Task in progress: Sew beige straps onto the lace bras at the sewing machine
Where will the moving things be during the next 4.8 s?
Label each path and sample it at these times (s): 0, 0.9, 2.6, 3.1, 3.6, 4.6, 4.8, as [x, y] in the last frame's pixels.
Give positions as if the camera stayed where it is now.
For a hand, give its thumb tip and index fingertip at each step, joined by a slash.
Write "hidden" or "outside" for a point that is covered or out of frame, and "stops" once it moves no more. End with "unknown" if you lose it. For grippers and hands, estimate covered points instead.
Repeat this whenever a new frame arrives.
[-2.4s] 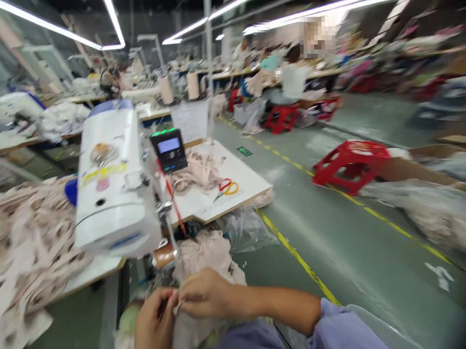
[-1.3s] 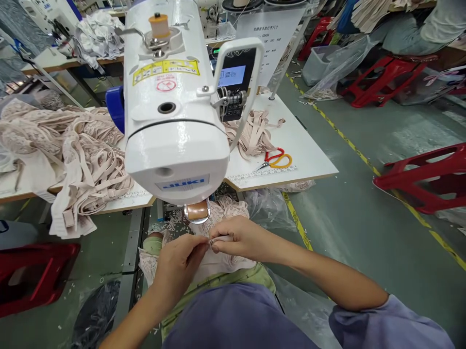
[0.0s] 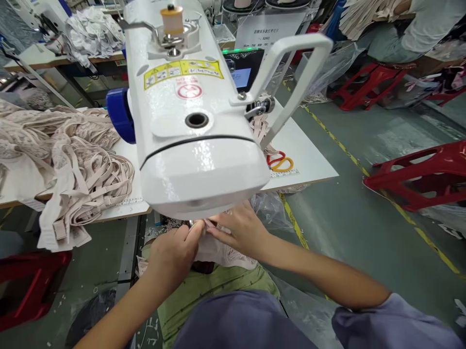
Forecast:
beige lace bra with straps: [218, 252] [230, 241] [223, 229] [210, 249] [196, 268] [221, 272] [226, 272]
left hand: [188, 235]/[199, 223] [199, 233]/[205, 220] unknown
right hand: [210, 223]/[205, 218] [213, 210]/[202, 201] [221, 220]/[218, 216] unknown

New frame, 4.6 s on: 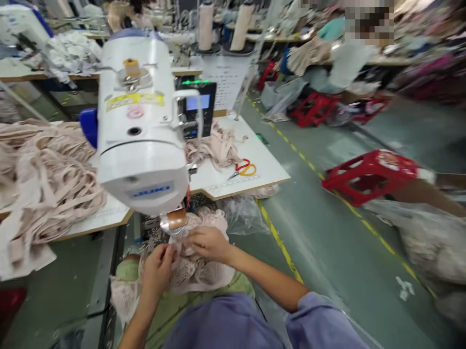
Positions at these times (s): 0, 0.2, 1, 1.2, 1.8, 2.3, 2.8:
beige lace bra with straps: [195, 269] [199, 269] [188, 280] [182, 281] [179, 280] [182, 276] [193, 273]
scissors with red and yellow handles: [242, 170] [238, 167] [211, 261] [199, 261] [199, 265] [204, 266] [242, 194]
left hand: [175, 246]/[175, 257] [177, 249]/[176, 261] [171, 252]/[179, 256] [173, 256]/[179, 263] [170, 251]/[174, 261] [171, 251]/[175, 264] [162, 249]/[166, 243]
right hand: [196, 232]/[190, 232] [241, 175]/[232, 171] [216, 274]/[209, 256] [204, 270]/[197, 253] [203, 278]/[194, 258] [207, 274]/[199, 259] [241, 198]/[242, 192]

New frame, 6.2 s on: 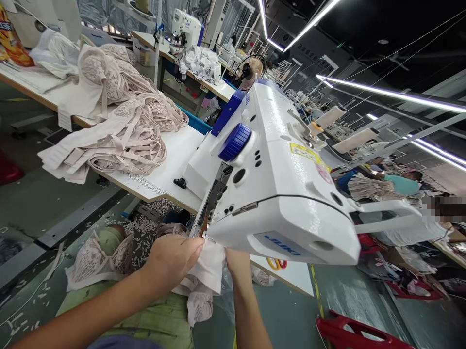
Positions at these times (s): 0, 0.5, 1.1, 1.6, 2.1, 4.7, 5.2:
beige lace bra with straps: [204, 273] [207, 274] [198, 313] [201, 316] [176, 315] hidden [210, 337]
left hand: [198, 245]/[199, 245] [198, 245]/[200, 242] [186, 290]/[175, 302] [184, 299]/[184, 301] [181, 309]/[176, 323] unknown

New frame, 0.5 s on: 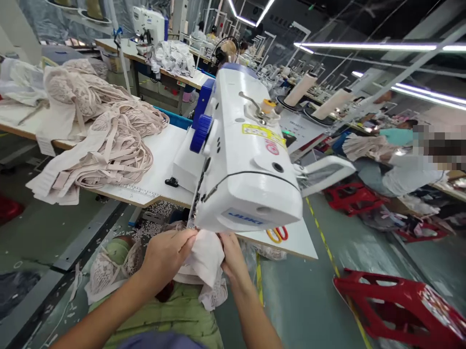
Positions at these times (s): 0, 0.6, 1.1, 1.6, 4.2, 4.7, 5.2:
beige lace bra with straps: [206, 262] [202, 297] [206, 299] [191, 305] hidden [215, 315] [221, 313]
left hand: [192, 237]/[195, 234] [189, 280]/[181, 292] [188, 288]/[190, 290] [186, 297]/[185, 311] unknown
right hand: [218, 228]/[212, 223] [198, 326]/[192, 335] [198, 330]/[193, 328] [218, 277]/[219, 270] unknown

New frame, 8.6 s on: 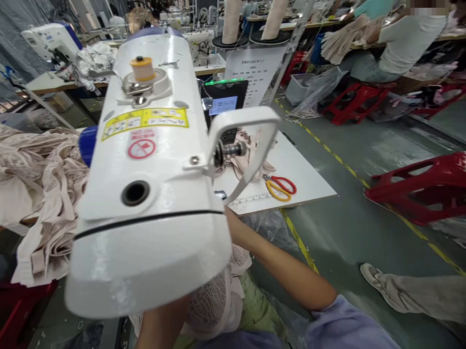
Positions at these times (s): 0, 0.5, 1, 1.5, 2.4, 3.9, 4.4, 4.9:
beige lace bra with straps: [211, 302] [217, 276] [222, 274] [218, 273] [227, 268] [212, 275] [210, 272] [239, 331]
left hand: [192, 258]/[195, 254] [190, 265]/[193, 262] [196, 270]/[199, 259] [191, 275]/[186, 255] unknown
right hand: [197, 220]/[194, 224] [192, 218]/[187, 214] [197, 219]/[197, 218] [199, 220]/[201, 221] [201, 218]/[198, 219] [202, 258]/[212, 240] [201, 251]/[209, 235] [227, 300]/[228, 295]

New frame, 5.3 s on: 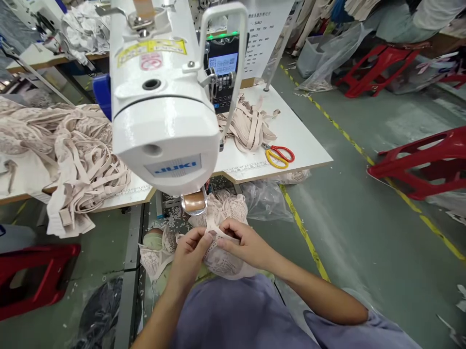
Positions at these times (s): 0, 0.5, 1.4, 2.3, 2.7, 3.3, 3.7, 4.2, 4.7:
beige lace bra with straps: [224, 258] [219, 262] [206, 252] [211, 258] [202, 239] [182, 235] [190, 236] [190, 241] [192, 234]
left hand: [211, 234]/[215, 236] [208, 233]/[212, 238] [54, 222]/[53, 227] [199, 246]/[199, 260] unknown
right hand: [217, 240]/[224, 239] [214, 249]/[224, 246] [244, 240]/[241, 245] [199, 246]/[198, 244] [210, 212]/[211, 219] [199, 243]/[199, 236] [212, 241]/[213, 244] [206, 238]/[199, 234] [212, 237]/[210, 238]

